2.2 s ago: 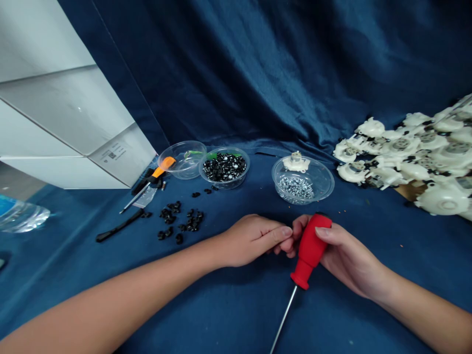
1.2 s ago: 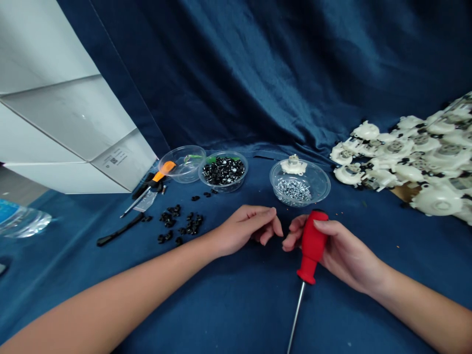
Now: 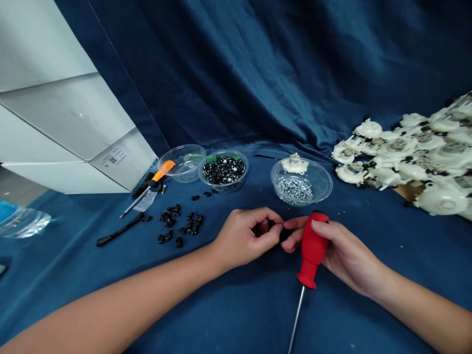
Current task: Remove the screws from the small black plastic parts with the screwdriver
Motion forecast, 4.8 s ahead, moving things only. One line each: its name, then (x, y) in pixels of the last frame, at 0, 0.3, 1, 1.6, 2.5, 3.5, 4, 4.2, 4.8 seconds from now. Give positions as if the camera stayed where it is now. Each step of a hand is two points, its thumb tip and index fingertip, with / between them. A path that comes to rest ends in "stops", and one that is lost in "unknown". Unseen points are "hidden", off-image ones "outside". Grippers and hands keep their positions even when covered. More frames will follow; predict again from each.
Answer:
red-handled screwdriver: (310, 263) (306, 271) (311, 264) (316, 257) (313, 256) (346, 243) (341, 248) (342, 245) (346, 239)
small black plastic part: (283, 234) hidden hidden hidden hidden (271, 224) (274, 226) (273, 226) hidden
small silver screw: hidden hidden hidden hidden (286, 349) (286, 349) (291, 322) (291, 313) (292, 294)
left hand: (281, 227)/(283, 231) (275, 236)/(279, 240) (270, 210)/(271, 198) (274, 206)/(270, 227) (278, 212)/(282, 213) (286, 230)/(286, 227) (287, 233)/(291, 230) (285, 231)/(290, 229) (266, 257)/(260, 257)
right hand: (308, 218)/(287, 226) (301, 227)/(284, 235) (312, 217)/(287, 229) (318, 209)/(289, 216) (317, 212)/(289, 216) (365, 207)/(341, 220) (359, 210)/(335, 223) (361, 205)/(338, 220) (369, 198)/(343, 211)

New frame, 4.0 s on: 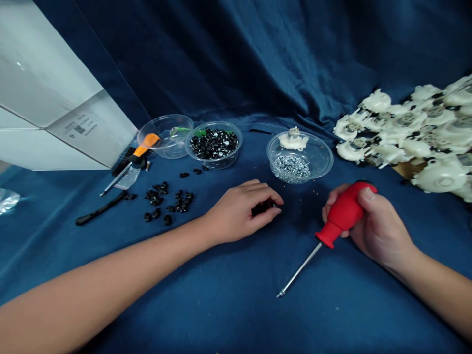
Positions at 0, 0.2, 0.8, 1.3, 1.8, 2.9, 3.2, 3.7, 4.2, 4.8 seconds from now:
red-handled screwdriver: (335, 225) (336, 222) (340, 216) (339, 207) (339, 188) (334, 179) (334, 179) (335, 179) (333, 179) (330, 186)
small silver screw: (280, 295) (280, 287) (282, 269) (275, 250) (271, 208) (262, 181) stops
left hand: (280, 211)/(284, 208) (278, 209)/(284, 207) (257, 234)/(251, 235) (270, 213)/(280, 218) (271, 197)/(274, 215) (260, 174)/(261, 190) (263, 176)/(263, 191) (263, 175)/(263, 192) (260, 173)/(261, 190) (259, 175)/(259, 188)
right hand: (359, 186)/(330, 201) (362, 181)/(334, 197) (369, 175)/(340, 189) (374, 171)/(344, 182) (381, 163)/(350, 175) (379, 161)/(346, 169) (379, 163)/(347, 167) (379, 163)/(345, 168) (377, 163)/(344, 169) (361, 175)/(341, 182)

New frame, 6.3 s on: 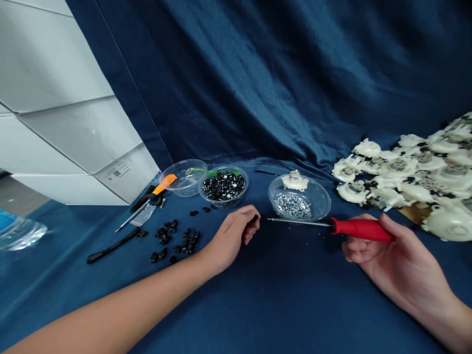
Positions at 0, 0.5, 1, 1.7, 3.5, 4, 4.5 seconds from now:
small black plastic part: (258, 213) (262, 211) (262, 210) (263, 212) (263, 215) (268, 221) (269, 226)
small silver screw: (270, 219) (269, 209) (268, 211) (269, 212) (267, 215) (272, 222) (274, 226)
left hand: (256, 207)/(255, 226) (268, 216)/(264, 209) (265, 211)/(265, 209) (265, 214)/(268, 210) (267, 219)/(269, 212) (273, 227)/(275, 222) (276, 231)/(277, 226)
right hand: (377, 215)/(357, 221) (376, 214)/(358, 217) (374, 215)/(355, 218) (372, 215)/(351, 219) (366, 241)/(361, 227) (379, 235)/(375, 223) (394, 230)/(392, 222)

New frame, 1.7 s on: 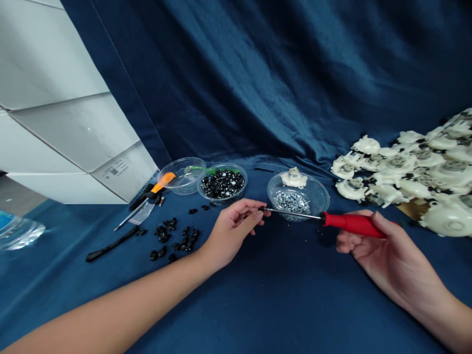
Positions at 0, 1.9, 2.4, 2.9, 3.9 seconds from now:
red-handled screwdriver: (336, 220) (335, 227) (345, 230) stops
small black plastic part: (262, 209) (261, 213) (266, 219) (268, 224) (269, 227)
small silver screw: (267, 209) (266, 212) (271, 220) (273, 223) (274, 227)
left hand: (263, 212)/(267, 208) (266, 216)/(268, 209) (272, 224)/(273, 219) (275, 229)/(276, 224) (275, 230)/(276, 226)
right hand: (369, 211)/(349, 216) (363, 238)/(359, 223) (376, 231)/(373, 220) (391, 226)/(390, 218) (390, 226)/(385, 222)

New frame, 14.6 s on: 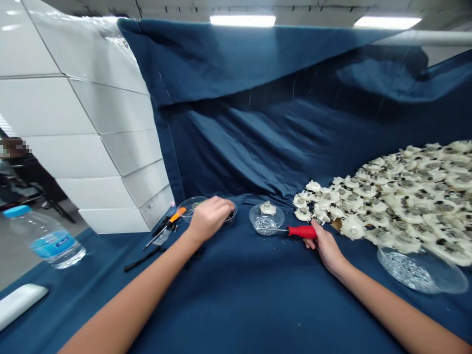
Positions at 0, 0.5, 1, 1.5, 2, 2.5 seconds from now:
red-handled screwdriver: (295, 231) (292, 240) (286, 205) (304, 209) (291, 238) (295, 247)
small silver screw: hidden hidden hidden hidden (252, 241) (251, 254)
left hand: (232, 210)/(235, 212) (208, 242)/(204, 241) (199, 260)/(203, 258) (208, 259)/(212, 256) (252, 247)/(257, 247) (249, 253)/(255, 258)
right hand: (300, 228)/(298, 223) (301, 229)/(297, 226) (297, 200)/(294, 202) (328, 199)/(316, 204) (311, 225)/(296, 232) (315, 231)/(298, 237)

